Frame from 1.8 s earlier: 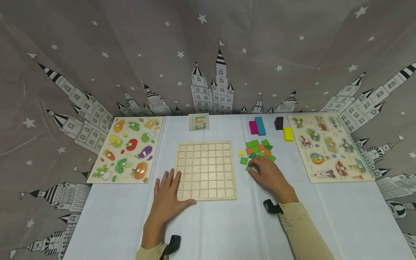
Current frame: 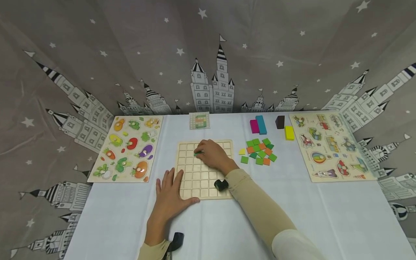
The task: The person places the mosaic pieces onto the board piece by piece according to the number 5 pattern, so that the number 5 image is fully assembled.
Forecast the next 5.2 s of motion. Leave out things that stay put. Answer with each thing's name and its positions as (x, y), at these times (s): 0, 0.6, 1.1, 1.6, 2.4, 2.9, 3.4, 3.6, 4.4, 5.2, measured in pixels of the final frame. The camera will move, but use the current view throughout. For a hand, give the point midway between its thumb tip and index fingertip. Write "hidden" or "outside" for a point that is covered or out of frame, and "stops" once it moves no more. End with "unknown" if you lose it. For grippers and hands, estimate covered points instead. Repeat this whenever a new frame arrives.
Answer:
orange square tile: (266, 162) (266, 162) (266, 162) (266, 162) (266, 164) (233, 160) (200, 160) (196, 160) stops
right hand: (187, 154) (198, 157) (243, 158) (257, 163) (256, 164) (223, 160) (190, 161) (186, 161) (186, 162) (212, 157)

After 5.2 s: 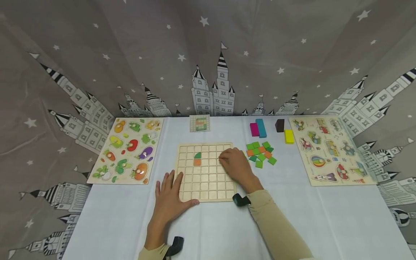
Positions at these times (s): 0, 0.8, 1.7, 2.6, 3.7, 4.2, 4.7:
orange square tile: (268, 155) (268, 155) (269, 155) (220, 164) (196, 170) stops
right hand: (212, 159) (261, 157) (260, 156) (212, 164) (188, 172) (196, 171) (247, 150)

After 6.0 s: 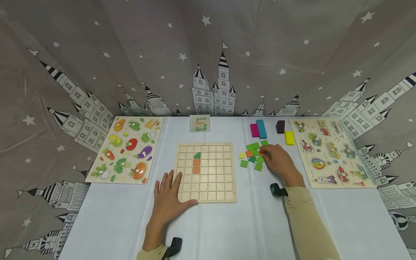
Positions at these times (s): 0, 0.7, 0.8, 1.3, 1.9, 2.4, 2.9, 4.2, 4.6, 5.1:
orange square tile: (261, 153) (235, 161) (224, 164) (203, 170) stops
orange square tile: (250, 154) (250, 154) (250, 154) (250, 154) (250, 154) (246, 153) (243, 151) (221, 163) (212, 170) (211, 171)
right hand: (252, 154) (224, 160) (214, 164) (194, 170) (196, 171) (225, 161) (235, 152) (213, 162) (202, 170) (202, 171)

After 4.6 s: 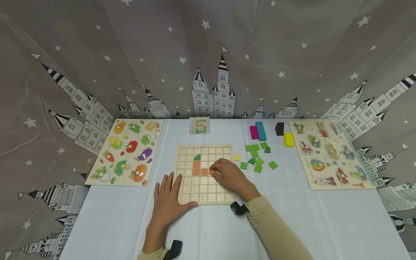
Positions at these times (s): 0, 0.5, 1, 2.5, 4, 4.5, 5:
light green square tile: (273, 165) (273, 165) (273, 165) (273, 165) (209, 157) (205, 158) (204, 158)
right hand: (202, 172) (202, 173) (209, 174) (265, 163) (199, 156) (195, 157) (198, 159)

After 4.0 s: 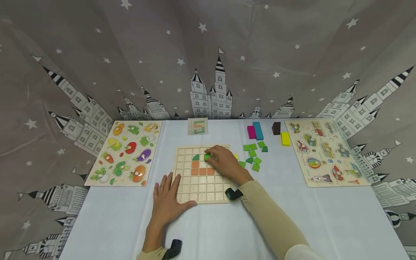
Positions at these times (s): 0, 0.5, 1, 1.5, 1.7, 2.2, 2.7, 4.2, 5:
light green square tile: (255, 168) (255, 168) (255, 168) (255, 168) (255, 168) (255, 172) (235, 160) (211, 157) (211, 157)
right hand: (198, 156) (194, 157) (197, 158) (230, 161) (246, 168) (247, 175) (225, 164) (207, 158) (250, 160)

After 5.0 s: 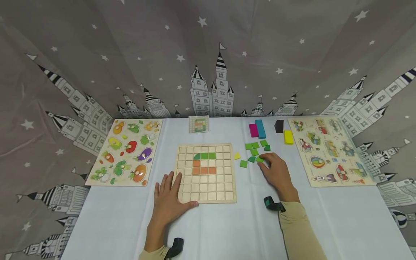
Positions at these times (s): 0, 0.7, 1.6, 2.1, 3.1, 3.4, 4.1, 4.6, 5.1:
light green square tile: (259, 160) (230, 156) (219, 155) stops
yellow quarter-circle tile: (237, 156) hidden hidden hidden (238, 155) (238, 154) (238, 152) (235, 156) (220, 171)
right hand: (252, 159) (221, 156) (210, 157) (223, 156) (231, 154) (231, 152) (229, 152) (225, 156) (211, 170)

